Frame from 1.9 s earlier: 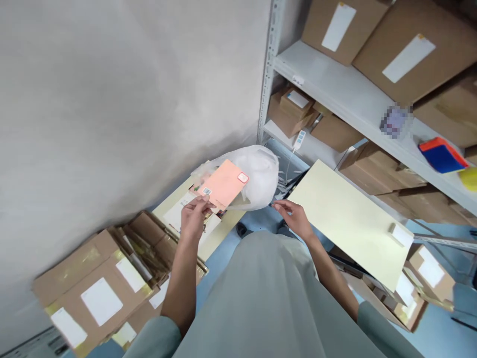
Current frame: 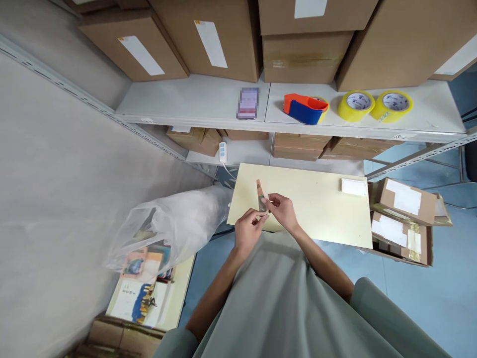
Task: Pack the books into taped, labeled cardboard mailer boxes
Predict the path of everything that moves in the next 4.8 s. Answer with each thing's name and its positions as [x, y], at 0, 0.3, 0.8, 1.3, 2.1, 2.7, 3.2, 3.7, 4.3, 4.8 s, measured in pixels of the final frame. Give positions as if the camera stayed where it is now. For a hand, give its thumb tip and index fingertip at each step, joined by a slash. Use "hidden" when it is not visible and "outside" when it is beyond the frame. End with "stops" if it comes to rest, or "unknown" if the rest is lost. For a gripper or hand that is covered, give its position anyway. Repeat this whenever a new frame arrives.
left hand: [270, 215]/[267, 216] [267, 209]/[263, 202] [254, 198]/[254, 196] [252, 196]/[247, 195] [248, 199]/[248, 195] [246, 204]/[247, 203] [250, 206]/[246, 198] [247, 209]/[249, 204] [247, 203]/[244, 211] [248, 201]/[248, 200]
right hand: [262, 198]/[265, 203] [271, 192]/[277, 202] [276, 193]/[269, 197] [272, 190]/[272, 189] [271, 195]/[268, 196] [273, 202]/[269, 199] [275, 199]/[275, 188] [277, 203]/[271, 199] [268, 196]/[276, 208] [272, 196]/[269, 194]

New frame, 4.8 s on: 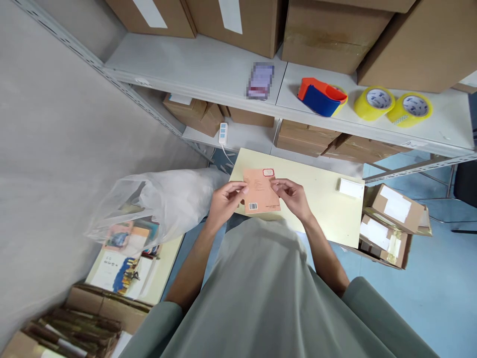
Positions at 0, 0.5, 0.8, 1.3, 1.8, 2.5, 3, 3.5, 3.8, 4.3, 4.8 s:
small pink book: [262, 191] [251, 180] [252, 185] [255, 188] [249, 182] [246, 165] [246, 168] stops
left hand: [248, 188]/[247, 187] [251, 189]/[238, 187] [257, 193]/[249, 190] [246, 196]/[244, 193] [237, 193]/[239, 186] [233, 176]/[238, 175] [236, 176]/[238, 176] [195, 193]/[201, 189] [148, 212]/[158, 208] [170, 219]/[170, 215] [138, 219]/[146, 217]
right hand: [274, 186]/[269, 184] [246, 203]/[249, 184] [257, 196]/[252, 196] [262, 193]/[259, 190] [252, 188]/[252, 191] [251, 171]/[250, 172] [248, 173]/[249, 172] [222, 186]/[226, 189] [166, 193]/[175, 195] [117, 218]/[127, 221] [121, 218]/[130, 218]

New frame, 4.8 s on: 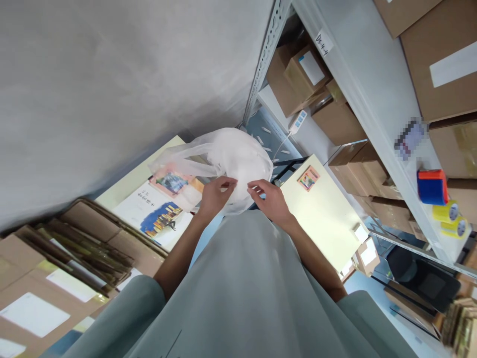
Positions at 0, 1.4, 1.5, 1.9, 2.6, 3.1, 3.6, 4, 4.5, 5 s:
small white foam scrap: [240, 187] [243, 183] [245, 180] [268, 140] hidden hidden hidden hidden hidden hidden
ragged white foam piece: hidden hidden hidden hidden hidden [225, 171] [221, 176] [215, 173] [229, 181] [304, 130]
left hand: [234, 184]/[236, 183] [244, 180]/[240, 181] [243, 179]/[240, 178] [221, 172]/[224, 162] [222, 169]/[227, 171] [225, 165]/[224, 158] [216, 180]/[211, 178] [210, 177]/[209, 177] [207, 175]/[207, 177] [233, 187]/[232, 176]
right hand: [248, 189]/[245, 188] [249, 187]/[243, 184] [255, 184]/[246, 182] [278, 156]/[291, 137] [270, 167]/[271, 153] [266, 173]/[263, 160] [262, 178]/[258, 169] [249, 182]/[246, 173] [237, 195]/[239, 195] [303, 161]/[317, 137]

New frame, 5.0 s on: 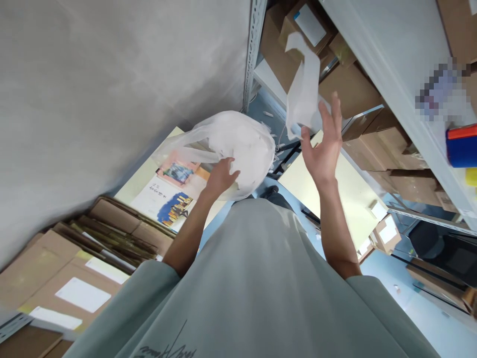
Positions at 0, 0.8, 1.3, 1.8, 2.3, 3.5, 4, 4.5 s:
long white foam sheet: hidden hidden hidden hidden hidden [239, 165] [242, 174] [252, 160]
ragged white foam piece: [304, 89] [274, 95] [254, 94] [254, 94] [254, 94] hidden hidden hidden
white foam offcut: hidden hidden [243, 166] [306, 109] [254, 107] hidden hidden hidden
left hand: [237, 171]/[235, 161] [237, 165]/[238, 169] [233, 168]/[234, 167] [240, 172]/[238, 158] [243, 172]/[246, 169] [208, 156]/[192, 141] [245, 183]/[247, 166] [225, 173]/[224, 164]
right hand: [307, 129]/[320, 96] [282, 142]/[276, 132] [246, 172]/[235, 149] [306, 117]/[325, 97] [274, 134]/[275, 121] [240, 190]/[240, 185] [247, 178]/[246, 178] [263, 149]/[279, 162]

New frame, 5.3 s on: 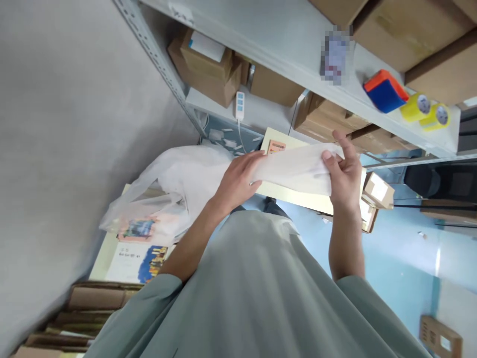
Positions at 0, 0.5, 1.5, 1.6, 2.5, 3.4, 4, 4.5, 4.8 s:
long white foam sheet: [296, 167] [338, 172] [333, 178] [339, 172] [317, 177] stops
left hand: [256, 179]/[268, 154] [300, 172]/[309, 167] [310, 165]/[309, 166] [314, 159]/[314, 160] [295, 188]/[294, 188] [298, 187]/[295, 164] [307, 179]/[303, 168] [294, 169]/[291, 160] [267, 157]/[263, 151]
right hand: [326, 154]/[331, 132] [355, 176]/[350, 171] [342, 181]/[336, 179] [347, 176]/[340, 173] [330, 196]/[325, 193] [319, 182]/[323, 174] [312, 180]/[314, 173] [313, 175]/[317, 167] [283, 165]/[282, 157]

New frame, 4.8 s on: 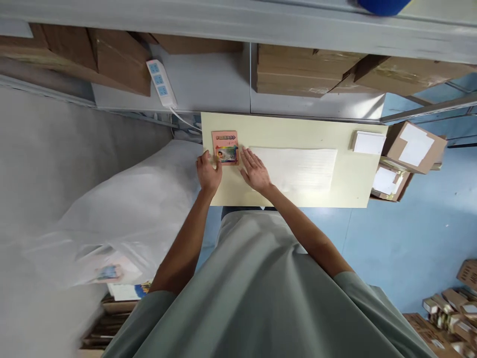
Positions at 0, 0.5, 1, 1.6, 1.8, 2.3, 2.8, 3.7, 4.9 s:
small pink book: [225, 147] [226, 148] [291, 163] [305, 170] [304, 170] [302, 169] [301, 168] [301, 170] [298, 173]
long white foam sheet: [292, 170] [292, 170] [292, 170] [292, 170] [292, 170] [292, 168] [289, 169] [284, 168] [278, 172]
left hand: [219, 159]/[212, 151] [222, 151]/[220, 156] [286, 166]/[280, 170] [296, 174]/[295, 175] [296, 173]/[294, 174] [296, 172]/[292, 174] [294, 172]/[293, 175] [310, 176]/[299, 174] [300, 185]/[298, 185]
right hand: [240, 168]/[239, 153] [234, 164]/[232, 156] [302, 166]/[296, 169] [317, 172]/[311, 175] [319, 175]/[316, 176] [322, 179]/[324, 181] [306, 181]/[303, 182] [308, 154]/[309, 157] [299, 164]/[298, 157]

